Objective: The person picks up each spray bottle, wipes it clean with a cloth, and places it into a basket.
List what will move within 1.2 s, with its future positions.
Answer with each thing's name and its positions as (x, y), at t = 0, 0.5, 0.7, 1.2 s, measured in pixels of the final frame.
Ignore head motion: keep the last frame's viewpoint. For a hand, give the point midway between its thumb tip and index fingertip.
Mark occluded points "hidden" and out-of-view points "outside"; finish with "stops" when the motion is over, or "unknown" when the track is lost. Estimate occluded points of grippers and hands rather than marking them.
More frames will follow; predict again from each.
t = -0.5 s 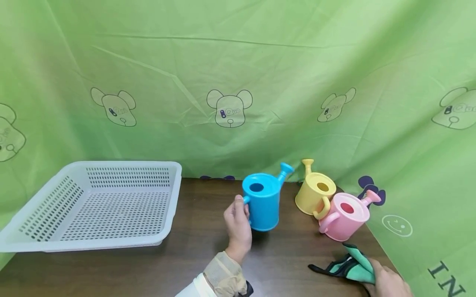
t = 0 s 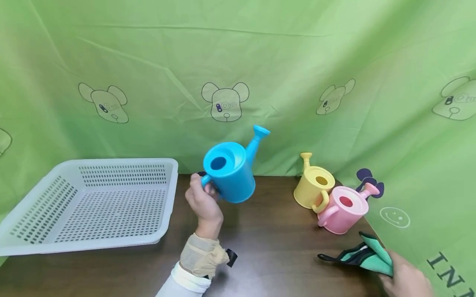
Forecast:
blue watering can: (231, 172) (193, 157) (195, 157) (190, 157)
green cloth with black trim: (367, 257) (374, 267) (370, 248) (320, 190)
left hand: (205, 185) (167, 176) (166, 176) (163, 170)
right hand: (389, 264) (387, 268) (382, 250) (333, 189)

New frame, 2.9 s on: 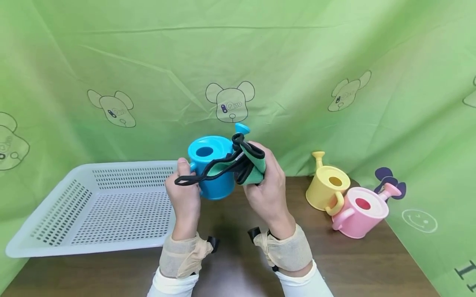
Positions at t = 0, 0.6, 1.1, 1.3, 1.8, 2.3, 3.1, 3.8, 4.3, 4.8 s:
blue watering can: (212, 163) (212, 163) (216, 165) (210, 163) (212, 157) (210, 156) (226, 166) (205, 160) (204, 160) (222, 166)
green cloth with black trim: (245, 163) (240, 166) (243, 158) (239, 161) (238, 159) (238, 163) (270, 156) (237, 157) (237, 162) (258, 156)
left hand: (191, 174) (195, 173) (196, 174) (195, 174) (201, 176) (203, 175) (205, 176) (189, 175) (191, 174) (205, 174)
right hand: (253, 156) (247, 157) (252, 155) (239, 155) (244, 152) (235, 155) (274, 142) (251, 149) (240, 154) (263, 148)

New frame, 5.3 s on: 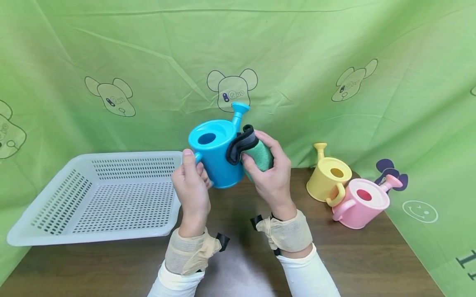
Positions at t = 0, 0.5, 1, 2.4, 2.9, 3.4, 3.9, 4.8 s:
blue watering can: (216, 154) (201, 149) (214, 153) (198, 149) (209, 149) (208, 147) (191, 143) (186, 143)
green cloth with black trim: (250, 150) (242, 156) (266, 146) (233, 159) (238, 154) (233, 155) (225, 159) (230, 159)
left hand: (198, 165) (182, 164) (194, 163) (186, 162) (201, 165) (209, 162) (189, 161) (172, 161)
right hand: (254, 144) (243, 151) (271, 139) (235, 155) (240, 149) (236, 150) (227, 157) (232, 155)

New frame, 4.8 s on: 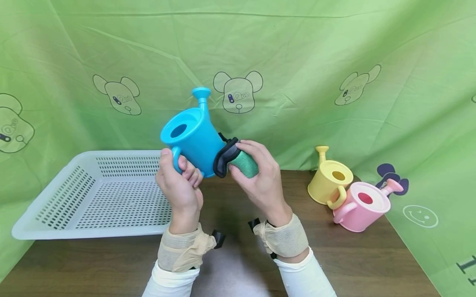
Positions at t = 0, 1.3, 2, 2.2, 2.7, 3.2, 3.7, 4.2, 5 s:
blue watering can: (193, 143) (213, 152) (225, 156) (227, 157) (225, 155) (216, 152) (213, 152) (200, 158) (209, 173)
green cloth with black trim: (235, 159) (256, 153) (269, 152) (272, 151) (267, 153) (261, 157) (258, 158) (252, 161) (257, 164)
left hand: (179, 160) (185, 162) (197, 169) (199, 171) (198, 170) (186, 166) (181, 166) (161, 164) (171, 165)
right hand: (237, 155) (256, 146) (271, 140) (275, 139) (267, 142) (258, 147) (255, 148) (250, 151) (253, 156)

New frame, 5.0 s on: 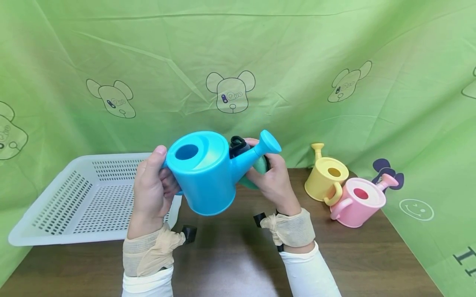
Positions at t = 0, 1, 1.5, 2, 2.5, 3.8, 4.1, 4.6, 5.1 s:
blue watering can: (202, 172) (198, 168) (192, 159) (186, 159) (195, 164) (193, 165) (197, 167) (196, 167) (176, 150)
green cloth with black trim: (251, 163) (259, 156) (259, 149) (277, 142) (274, 145) (270, 149) (268, 150) (273, 149) (258, 153)
left hand: (164, 165) (162, 164) (158, 163) (152, 167) (162, 171) (160, 175) (165, 177) (160, 175) (138, 165)
right hand: (246, 154) (263, 143) (266, 141) (289, 132) (283, 134) (275, 141) (273, 141) (278, 140) (261, 146)

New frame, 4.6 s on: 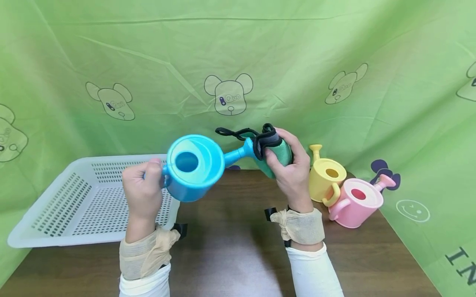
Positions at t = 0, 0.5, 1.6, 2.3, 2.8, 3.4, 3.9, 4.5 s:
blue watering can: (194, 168) (174, 152) (188, 152) (183, 148) (181, 146) (170, 142) (181, 142) (181, 142)
green cloth with black trim: (271, 150) (255, 155) (247, 155) (241, 160) (237, 160) (223, 166) (232, 162) (231, 162)
left hand: (159, 176) (136, 166) (152, 171) (150, 174) (158, 174) (153, 171) (161, 169) (162, 170)
right hand: (275, 141) (258, 147) (247, 150) (238, 158) (231, 157) (215, 168) (225, 162) (223, 163)

